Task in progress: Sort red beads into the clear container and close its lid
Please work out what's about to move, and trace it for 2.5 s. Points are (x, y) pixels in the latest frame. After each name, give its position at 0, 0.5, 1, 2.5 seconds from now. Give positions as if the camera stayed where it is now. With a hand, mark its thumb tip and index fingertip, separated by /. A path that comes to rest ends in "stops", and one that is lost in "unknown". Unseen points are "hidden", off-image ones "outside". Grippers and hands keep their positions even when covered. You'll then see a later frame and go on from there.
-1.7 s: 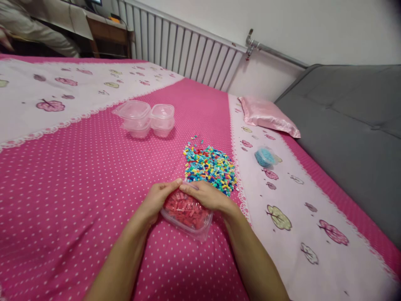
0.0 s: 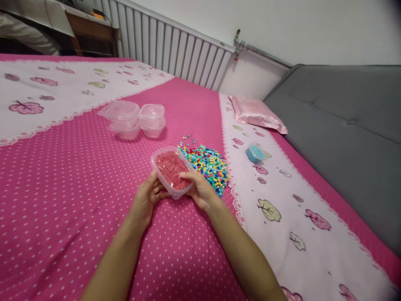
clear lidded container of red beads: (172, 171) (250, 155) (278, 173) (281, 178)
left hand: (159, 171)/(168, 175) (180, 181)/(175, 181) (180, 184)/(176, 182) (178, 188)/(175, 188)
right hand: (180, 174)/(176, 169) (243, 156)/(241, 152) (273, 172)/(272, 172) unknown

